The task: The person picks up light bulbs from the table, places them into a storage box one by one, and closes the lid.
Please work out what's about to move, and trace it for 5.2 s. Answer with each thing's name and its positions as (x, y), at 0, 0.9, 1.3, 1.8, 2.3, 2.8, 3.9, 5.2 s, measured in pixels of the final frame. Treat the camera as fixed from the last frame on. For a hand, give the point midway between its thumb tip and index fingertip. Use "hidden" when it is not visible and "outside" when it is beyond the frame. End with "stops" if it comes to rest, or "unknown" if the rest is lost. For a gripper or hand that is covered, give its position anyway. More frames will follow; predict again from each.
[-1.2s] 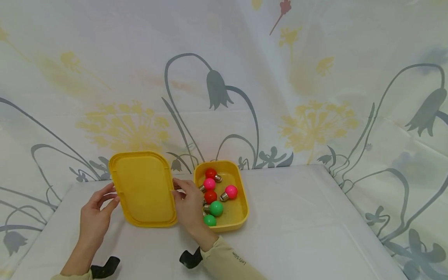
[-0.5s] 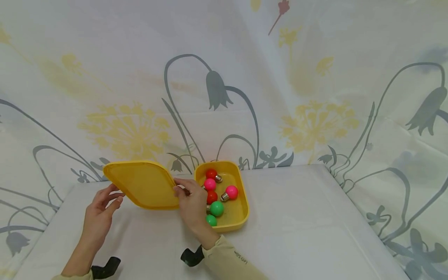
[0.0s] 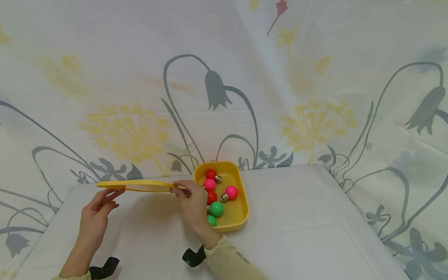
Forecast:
yellow plastic lid: (139, 186) (143, 195) (147, 196) (151, 199) (162, 200) (182, 198) (210, 195) (219, 196)
left hand: (119, 189) (115, 189) (120, 191) (125, 192) (138, 194) (156, 194) (187, 195) (199, 194)
right hand: (175, 184) (176, 190) (180, 186) (181, 188) (192, 189) (208, 187) (232, 185) (242, 183)

